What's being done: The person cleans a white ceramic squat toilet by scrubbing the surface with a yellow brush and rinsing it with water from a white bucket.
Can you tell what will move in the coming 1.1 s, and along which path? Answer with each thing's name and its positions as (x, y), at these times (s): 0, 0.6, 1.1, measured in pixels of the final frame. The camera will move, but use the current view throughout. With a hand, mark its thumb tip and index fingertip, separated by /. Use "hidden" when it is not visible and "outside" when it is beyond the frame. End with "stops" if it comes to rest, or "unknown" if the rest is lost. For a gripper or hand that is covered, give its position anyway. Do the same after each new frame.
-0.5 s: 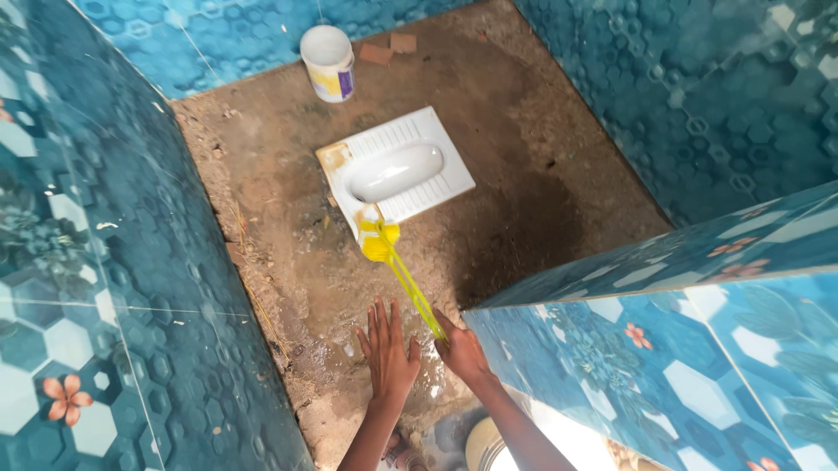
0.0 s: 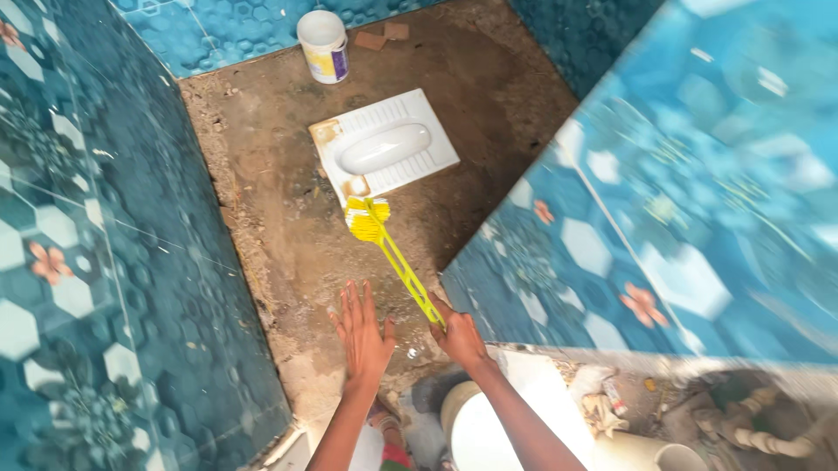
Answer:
left hand: (389, 319)/(364, 283) (408, 358)/(384, 318) (417, 385)/(402, 351)
right hand: (432, 326)/(429, 287) (439, 331)/(435, 291) (443, 344)/(436, 303)

